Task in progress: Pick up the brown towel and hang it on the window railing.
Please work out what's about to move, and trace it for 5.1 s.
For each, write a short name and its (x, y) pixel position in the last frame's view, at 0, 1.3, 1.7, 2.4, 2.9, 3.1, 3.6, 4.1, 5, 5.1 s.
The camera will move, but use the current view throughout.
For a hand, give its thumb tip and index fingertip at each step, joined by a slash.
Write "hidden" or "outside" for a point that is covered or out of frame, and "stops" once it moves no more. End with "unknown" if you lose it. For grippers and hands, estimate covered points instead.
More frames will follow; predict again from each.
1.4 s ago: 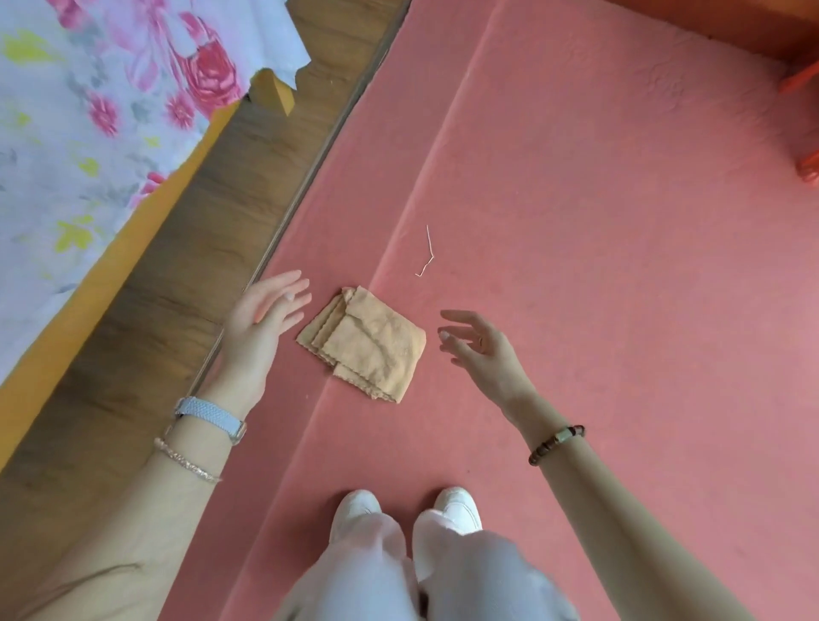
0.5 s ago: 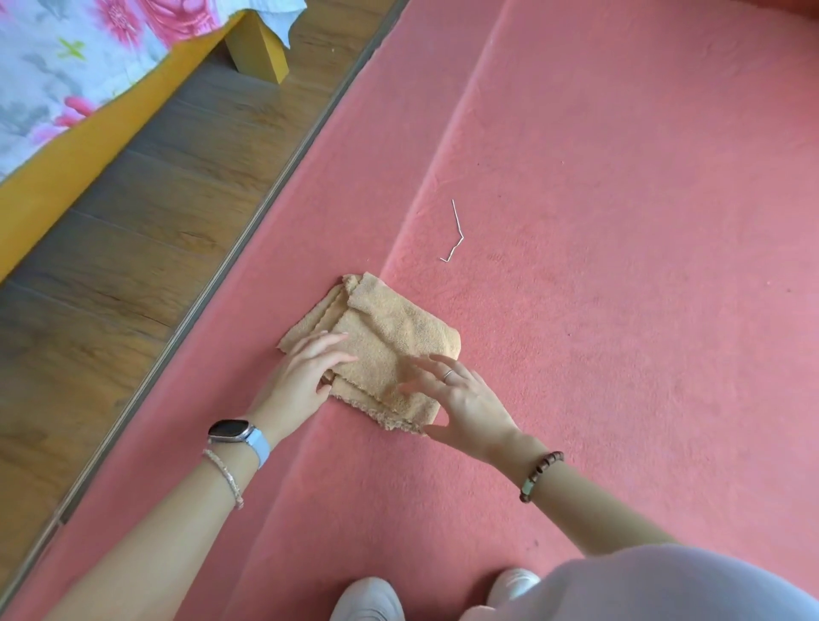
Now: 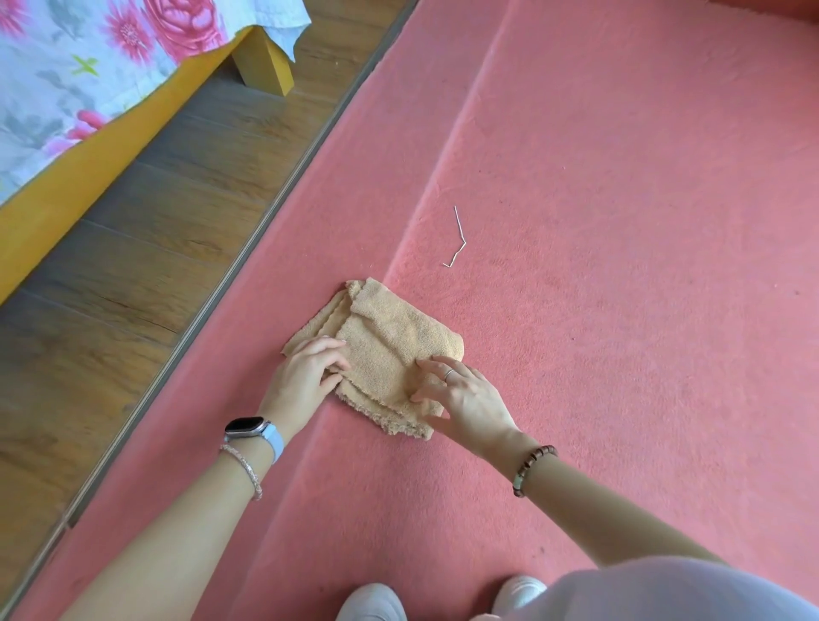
brown towel: (383, 356) (424, 241) hidden hidden hidden hidden hidden hidden hidden hidden
left hand: (338, 378)/(346, 374) (331, 160)/(338, 143) unknown
right hand: (421, 426)/(415, 397) (517, 190)/(510, 182) unknown

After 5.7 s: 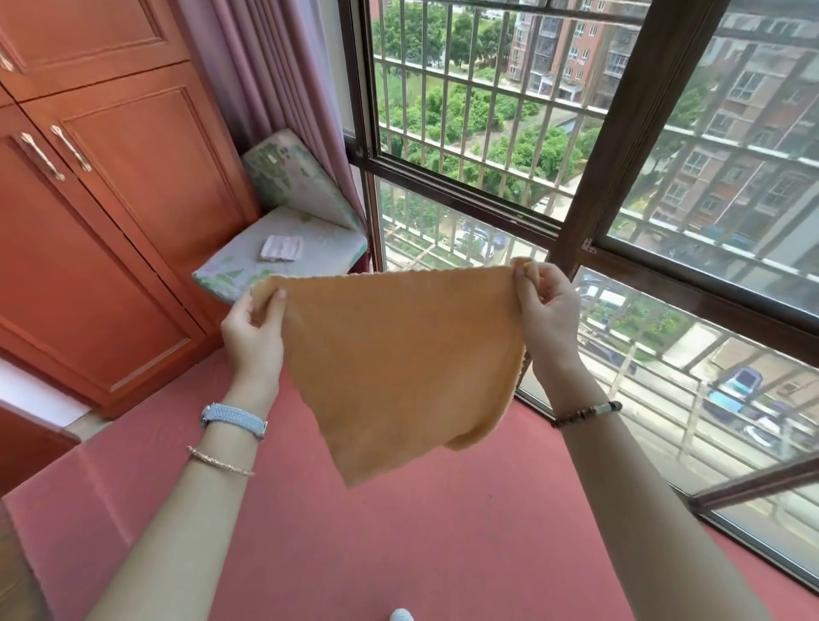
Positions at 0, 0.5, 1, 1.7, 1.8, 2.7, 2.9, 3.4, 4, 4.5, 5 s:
brown towel: (401, 362) (379, 352) (400, 317) (415, 250) (420, 238) (441, 148) (451, 145) (476, 155) (481, 170) (467, 213) (456, 229)
left hand: (281, 289)/(279, 283) (264, 274)/(259, 262) (289, 219)/(287, 211) (340, 136)/(343, 137) (346, 126)/(350, 130) (385, 37)/(385, 52) (397, 35)/(397, 51) (430, 60)/(433, 58) (460, 76)/(464, 73) (451, 128)/(454, 130) (441, 150)/(446, 150)
right hand: (525, 262)/(512, 266) (489, 257)/(479, 262) (504, 216)/(495, 223) (506, 146)/(499, 156) (509, 136)/(501, 142) (526, 60)/(526, 66) (535, 62)/(536, 70) (553, 80)/(549, 77) (558, 102)/(553, 106) (531, 152)/(528, 154) (509, 171)/(510, 170)

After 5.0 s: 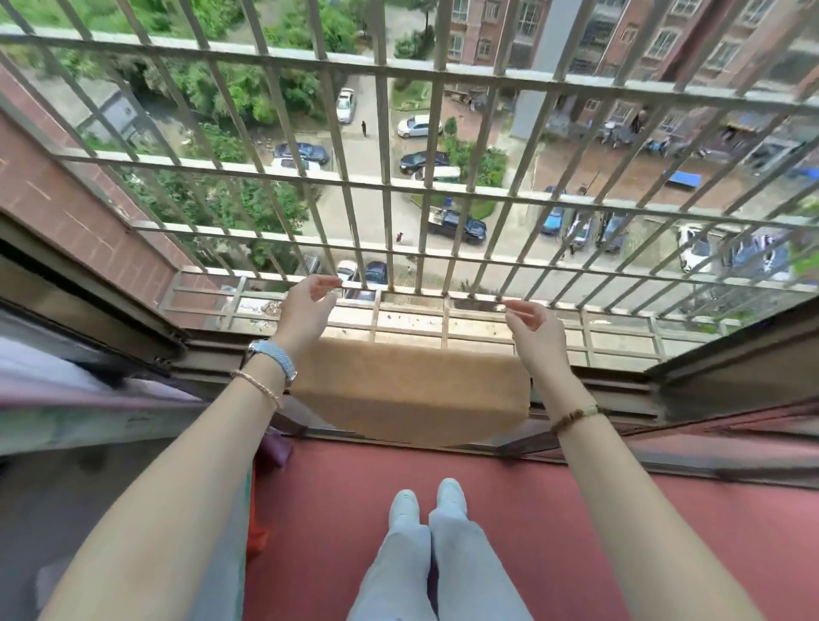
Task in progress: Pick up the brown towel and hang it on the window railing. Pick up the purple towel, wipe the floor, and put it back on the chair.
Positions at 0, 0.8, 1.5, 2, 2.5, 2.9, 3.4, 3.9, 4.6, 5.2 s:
purple striped towel: (64, 592) (64, 592) (64, 592) (64, 592) (64, 592) (64, 592) (64, 592) (64, 592) (62, 576) outside
left hand: (333, 294)/(340, 285) (200, 445)/(241, 417) outside outside outside outside outside outside (24, 613)/(38, 603) outside
right hand: (509, 314)/(505, 305) (573, 430)/(534, 410) outside/(358, 582) outside outside outside outside outside/(53, 599) (53, 612)/(60, 589) outside

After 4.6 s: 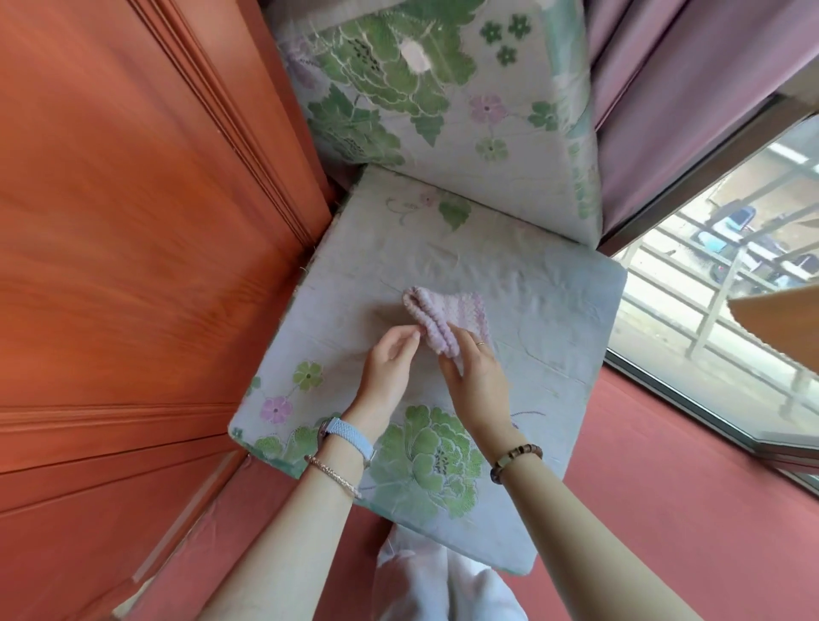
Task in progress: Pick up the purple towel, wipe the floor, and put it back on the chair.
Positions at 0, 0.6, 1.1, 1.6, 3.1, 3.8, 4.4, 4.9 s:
purple striped towel: (447, 319) (665, 342) outside hidden hidden outside outside outside
left hand: (415, 335)/(425, 333) (636, 319)/(661, 288) outside unknown
right hand: (439, 352)/(444, 331) (681, 370)/(699, 345) outside unknown

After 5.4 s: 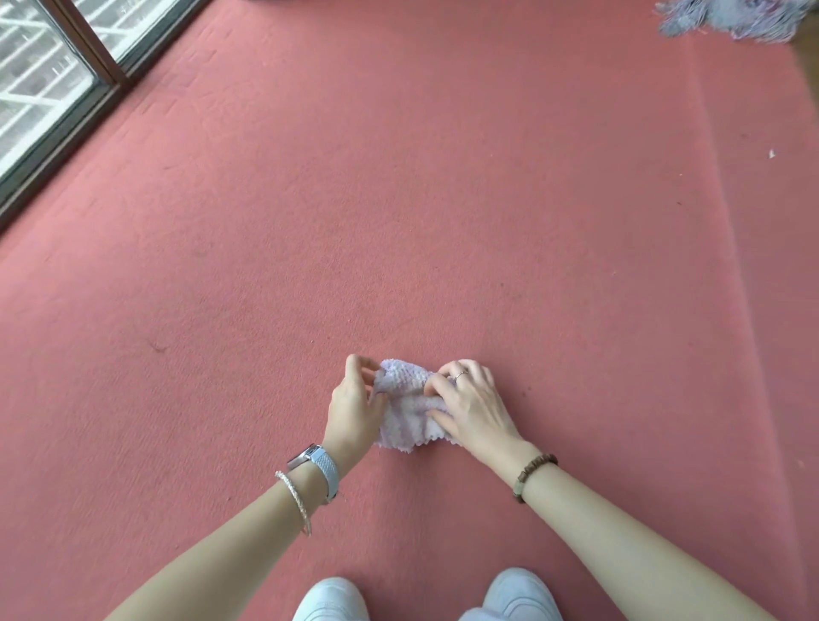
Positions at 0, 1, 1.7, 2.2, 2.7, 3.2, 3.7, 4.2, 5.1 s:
purple striped towel: (411, 405) (390, 423) (423, 307) (368, 364) (366, 320) (436, 260) (395, 354) (481, 340) (437, 318)
left hand: (377, 391)/(376, 372) (360, 415)/(358, 400) (329, 351)/(340, 339) (325, 356)/(321, 329) (342, 343)/(342, 313) (418, 280)/(424, 258) (375, 385)/(385, 352) (457, 353)/(476, 329) (440, 332)/(432, 314)
right hand: (432, 414)/(434, 396) (419, 415)/(402, 404) (443, 326)/(435, 308) (375, 369)/(362, 364) (379, 321)/(366, 310) (441, 268)/(442, 258) (396, 369)/(395, 357) (488, 376)/(481, 342) (441, 331)/(439, 318)

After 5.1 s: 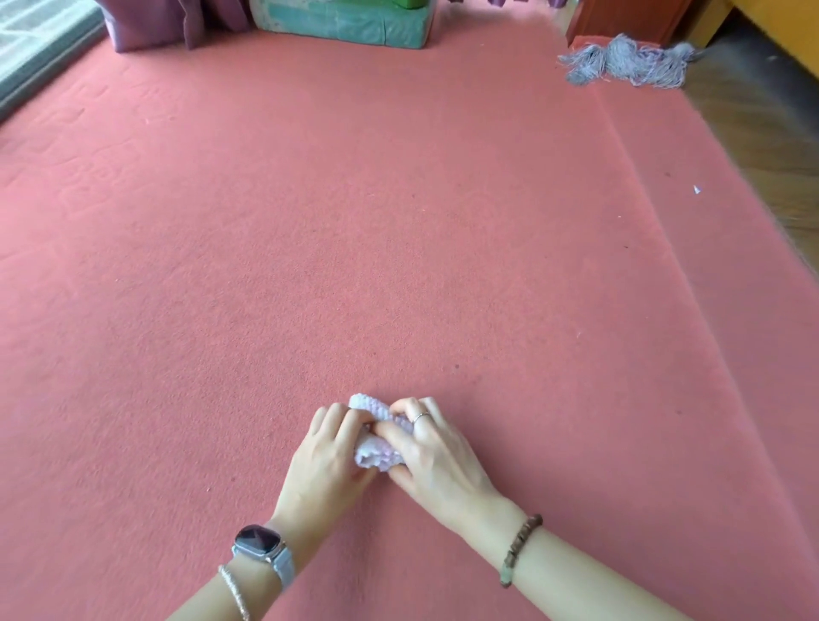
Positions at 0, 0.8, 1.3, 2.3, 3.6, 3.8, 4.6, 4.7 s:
purple striped towel: (380, 433) (451, 378) (385, 394) (253, 384) (505, 392) (567, 405) (502, 542) (496, 545)
left hand: (386, 453)/(373, 425) (428, 376)/(425, 359) (354, 406)/(364, 390) (235, 413)/(229, 391) (458, 393)/(465, 364) (450, 424)/(457, 391) (469, 530)/(477, 491) (478, 535)/(475, 492)
right hand: (387, 453)/(382, 431) (434, 397)/(443, 369) (396, 411)/(390, 386) (273, 409)/(254, 377) (545, 428)/(521, 386) (586, 454)/(570, 408) (535, 594)/(507, 526) (514, 602)/(488, 525)

